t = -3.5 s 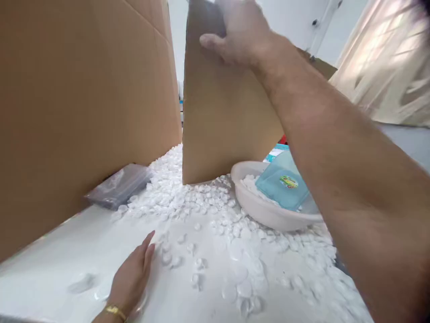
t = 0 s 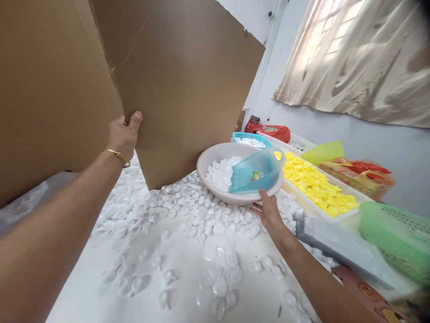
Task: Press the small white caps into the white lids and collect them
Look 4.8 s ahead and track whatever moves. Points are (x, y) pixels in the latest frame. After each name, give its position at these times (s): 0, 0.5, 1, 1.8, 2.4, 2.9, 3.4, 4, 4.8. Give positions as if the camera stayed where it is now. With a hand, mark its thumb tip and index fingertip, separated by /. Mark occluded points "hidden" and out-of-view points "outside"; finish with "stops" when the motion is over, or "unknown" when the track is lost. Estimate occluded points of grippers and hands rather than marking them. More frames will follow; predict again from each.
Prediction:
brown cardboard sheet: (178, 85) (184, 85) (177, 157) stops
left hand: (143, 110)/(144, 115) (148, 134)/(139, 126) (145, 283)/(151, 277) outside (156, 312)/(158, 304) (145, 312)/(145, 317) (148, 309)/(142, 319) (145, 288)/(147, 268) (170, 276)/(171, 248)
right hand: (259, 189)/(265, 191) (275, 195)/(275, 194) (195, 283)/(187, 274) (200, 258)/(197, 253) (194, 290)/(193, 286) (160, 305)/(158, 314) (162, 321)/(150, 310) outside outside

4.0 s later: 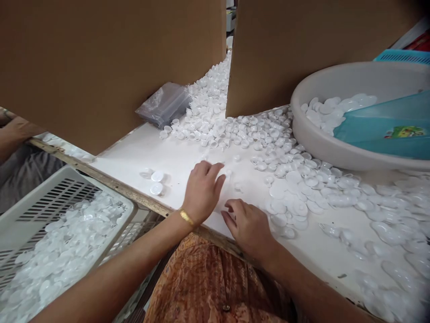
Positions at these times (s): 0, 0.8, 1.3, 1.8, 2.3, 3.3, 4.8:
round white lid: hidden hidden (278, 190) (251, 187) (235, 192) (236, 194) hidden
left hand: (222, 178)/(223, 167) (237, 182)/(242, 164) (190, 163)/(191, 151) (231, 190)/(235, 181) (230, 192)/(231, 199) (233, 193)/(233, 194) (260, 176)/(277, 164)
right hand: (226, 212)/(225, 208) (233, 209)/(233, 212) (278, 193)/(281, 187) (255, 183)/(254, 182) (237, 189)/(236, 187) (236, 199)/(236, 182) (247, 211)/(246, 207)

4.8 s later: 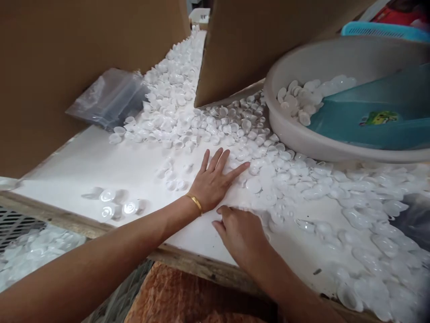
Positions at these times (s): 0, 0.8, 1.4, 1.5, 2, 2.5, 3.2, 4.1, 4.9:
round white lid: hidden (251, 195) (211, 201) (205, 202) (174, 206) (179, 203) (178, 205) (180, 208) hidden
left hand: (233, 179)/(249, 164) (159, 181)/(158, 163) (170, 195)/(172, 191) (178, 199)/(177, 195) (160, 185)/(168, 188) (177, 188)/(184, 183) (182, 201)/(183, 194) (187, 204)/(179, 202) (209, 173)/(216, 155)
right hand: (220, 222)/(221, 217) (252, 195)/(252, 184) (189, 202)/(185, 184) (190, 199)/(187, 183) (182, 210)/(177, 195) (182, 208)/(176, 192) (180, 211)/(180, 195) (184, 212)/(182, 203) (201, 207)/(195, 185)

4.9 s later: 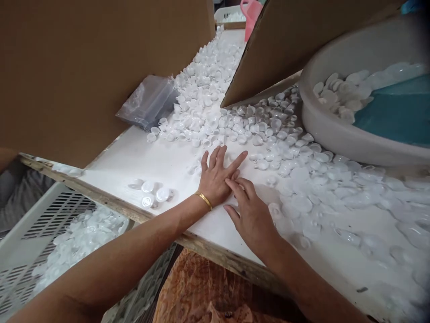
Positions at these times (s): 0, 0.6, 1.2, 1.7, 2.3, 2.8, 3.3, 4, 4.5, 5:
brown cardboard sheet: (296, 36) (296, 36) (296, 36) (296, 36) (296, 36) (296, 36) (296, 36) (296, 36) outside hidden
left hand: (236, 171)/(245, 154) (214, 176)/(214, 155) (189, 167)/(188, 155) (205, 182)/(210, 175) (214, 206)/(218, 191) (215, 196)/(212, 200) (219, 178)/(219, 168) (232, 177)/(236, 157) (215, 173)/(218, 155) (208, 166)/(213, 146)
right hand: (230, 203)/(225, 181) (244, 197)/(237, 185) (279, 196)/(275, 186) (283, 205)/(275, 199) (225, 196)/(223, 191) (219, 195)/(219, 192) (215, 204)/(215, 200) (213, 213)/(214, 198) (421, 186)/(374, 171) unknown

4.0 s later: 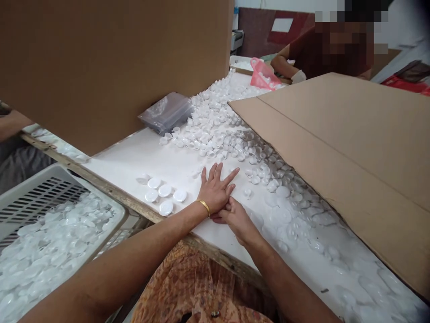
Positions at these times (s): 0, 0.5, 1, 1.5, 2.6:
brown cardboard sheet: (356, 148) (404, 157) outside outside outside
left hand: (232, 187)/(238, 171) (220, 180)/(225, 167) (216, 173)/(222, 158) (270, 137)/(298, 118) outside
right hand: (215, 213)/(216, 201) (350, 199)/(328, 190) (406, 195)/(397, 182) outside/(408, 144) (409, 189)/(427, 190)

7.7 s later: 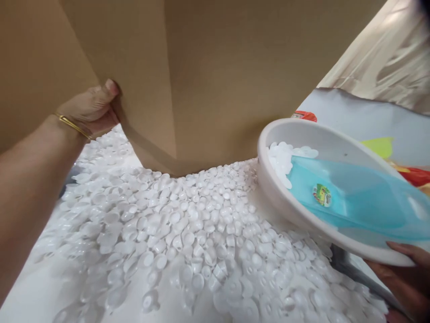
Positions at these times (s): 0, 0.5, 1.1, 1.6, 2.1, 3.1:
brown cardboard sheet: (215, 72) (208, 64) (205, 58) (220, 42) (197, 33) (243, 39)
left hand: (119, 87)/(136, 83) (142, 116)/(142, 96) (138, 117)/(140, 104) (140, 132)/(144, 127) (133, 109)/(137, 106) (202, 120)/(198, 115)

